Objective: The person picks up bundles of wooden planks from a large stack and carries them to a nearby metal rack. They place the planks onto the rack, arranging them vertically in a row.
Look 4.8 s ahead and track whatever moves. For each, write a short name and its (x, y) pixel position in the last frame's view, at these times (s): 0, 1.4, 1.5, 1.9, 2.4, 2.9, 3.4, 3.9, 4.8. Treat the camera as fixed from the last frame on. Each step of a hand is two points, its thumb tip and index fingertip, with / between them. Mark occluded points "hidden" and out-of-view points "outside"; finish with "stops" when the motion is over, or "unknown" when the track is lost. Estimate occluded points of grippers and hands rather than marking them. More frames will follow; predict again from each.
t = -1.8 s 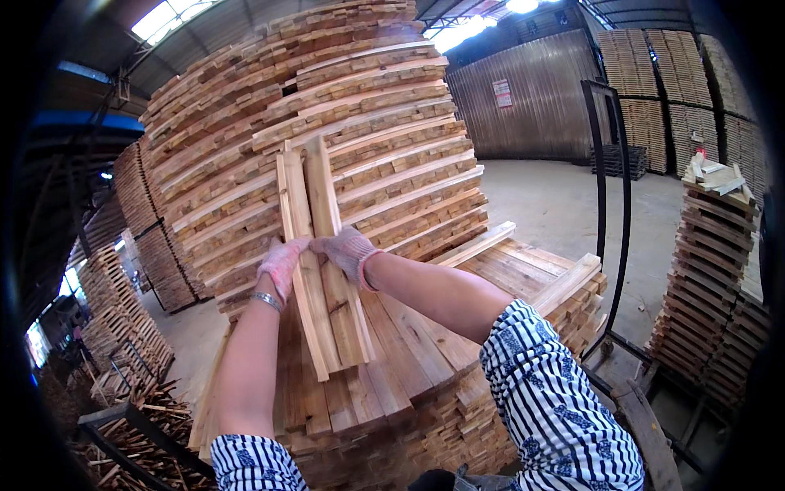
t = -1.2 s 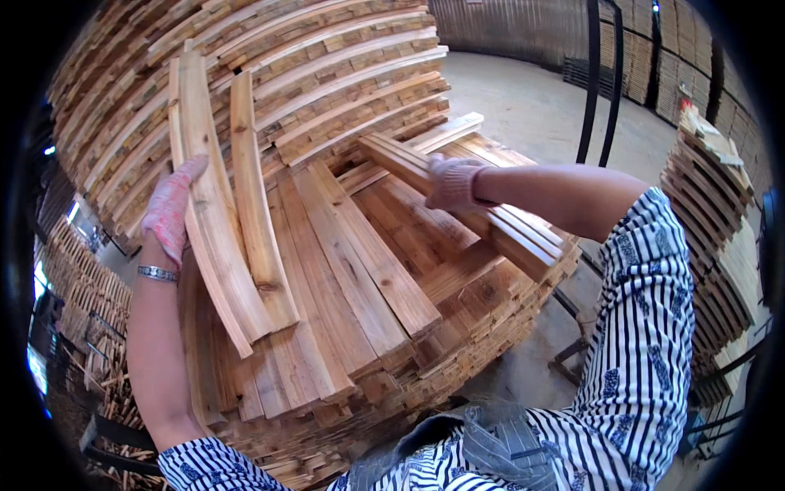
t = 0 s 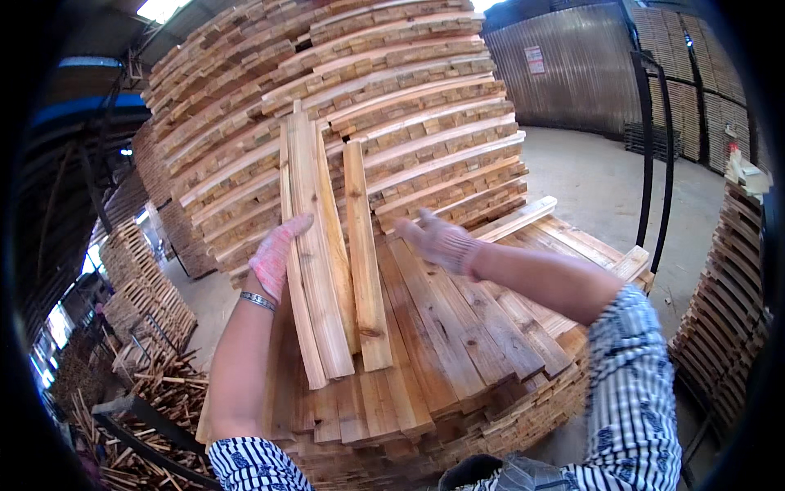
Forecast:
bundle of wooden planks: (314, 245) (307, 267) (307, 259) (306, 260) (305, 256) (310, 258) (303, 256) (326, 248) (393, 253)
wooden plank: (364, 258) (364, 258) (364, 258) (364, 258) (364, 258) (402, 278) (539, 280) hidden hidden
left hand: (306, 219)/(315, 219) (298, 215)/(311, 225) (300, 214)/(314, 227) (303, 211)/(315, 219) (296, 216)/(307, 225) (301, 217)/(312, 225) (305, 214)/(314, 222) (308, 211)/(321, 214) (365, 138)/(380, 142)
right hand: (396, 246)/(413, 227) (517, 266)/(535, 255) (505, 260)/(521, 256) (487, 283)/(495, 265) (487, 276)/(496, 267) (392, 247)/(414, 226) (501, 262)/(499, 254) (336, 246)/(360, 212) (364, 149)/(390, 169)

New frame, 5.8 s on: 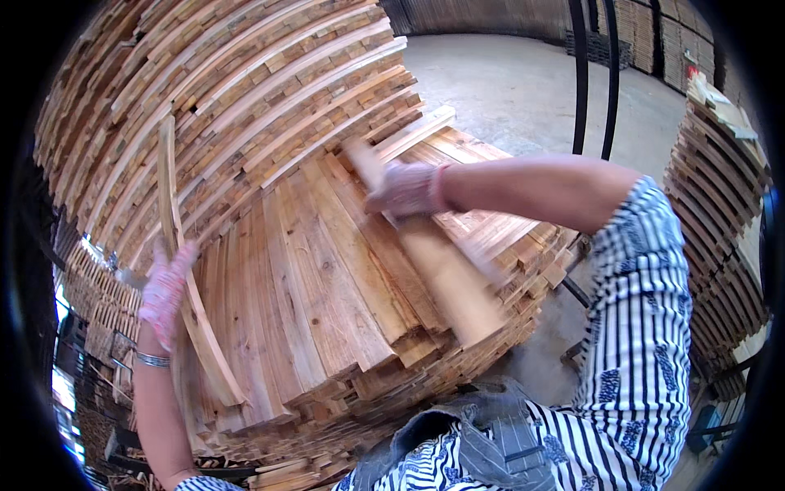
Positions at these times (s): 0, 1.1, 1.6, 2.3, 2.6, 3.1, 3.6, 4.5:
bundle of wooden planks: hidden hidden (292, 484) (292, 484) (292, 484) (286, 480) outside outside
narrow wooden plank: (186, 276) (192, 384) hidden hidden hidden hidden hidden hidden
left hand: (181, 247)/(161, 228) (188, 347)/(178, 344) outside/(278, 490) outside (316, 473)/(317, 468) (305, 482)/(320, 481) outside outside
right hand: (380, 203)/(395, 183) (398, 166)/(396, 153) outside/(366, 483) (300, 457)/(306, 453) (298, 433)/(308, 427) (300, 445)/(320, 442) (301, 482)/(305, 476) outside

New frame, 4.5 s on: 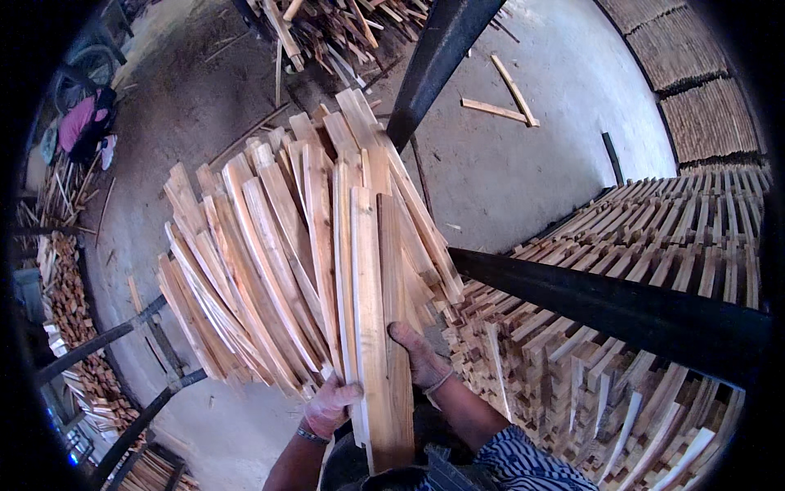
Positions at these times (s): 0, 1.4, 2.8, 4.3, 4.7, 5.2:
bundle of wooden planks: (374, 319) outside hidden hidden (689, 451) (693, 435)
left hand: (352, 385)/(356, 361) outside unknown
right hand: (395, 326)/(377, 327) outside unknown

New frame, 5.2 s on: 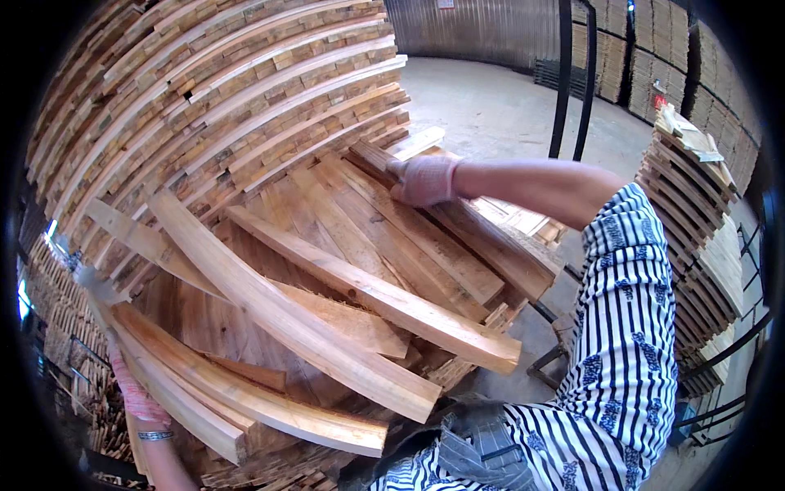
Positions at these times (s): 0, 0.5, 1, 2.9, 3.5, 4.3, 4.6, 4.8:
bundle of wooden planks: (208, 381) (205, 391) (198, 383) (41, 200) (168, 129) (331, 230) (327, 246) (322, 259)
right hand: (404, 185)/(394, 166) (395, 198)/(392, 181) (215, 305)/(218, 258) (30, 247)/(68, 133) (147, 148)/(178, 105) (460, 173)/(446, 162) (444, 145)/(446, 134) (385, 196)/(396, 166)

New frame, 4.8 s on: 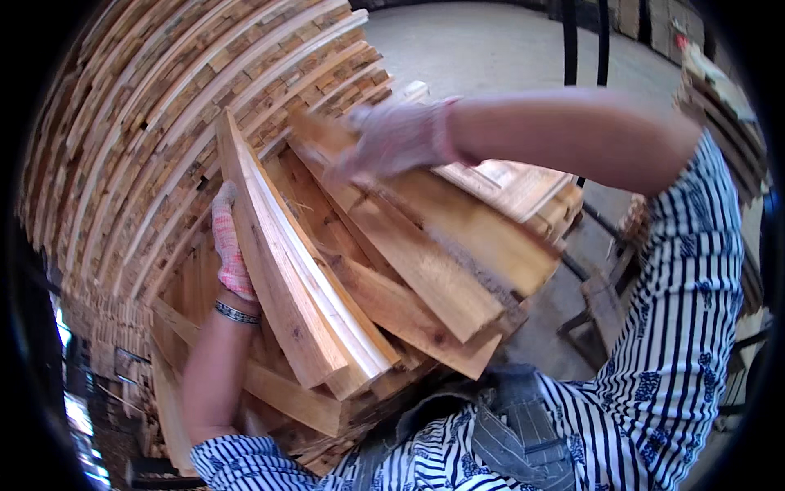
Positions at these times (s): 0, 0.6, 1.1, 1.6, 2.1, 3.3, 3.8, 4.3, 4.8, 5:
bundle of wooden planks: (288, 264) (288, 259) (375, 193) (499, 140) (498, 135) hidden hidden hidden hidden hidden
left hand: (221, 189)/(259, 186) (225, 183)/(265, 178) (277, 96)/(323, 96) (255, 231)/(237, 217) (255, 242)/(242, 231) (221, 444)/(197, 426) (219, 438)/(198, 423) outside outside outside
right hand: (335, 190)/(358, 143) (437, 129)/(422, 109) (336, 94)/(342, 112) (445, 103)/(446, 118) (440, 114)/(429, 100) (273, 279)/(259, 227) (182, 334)/(176, 313) (172, 427)/(157, 416) outside outside

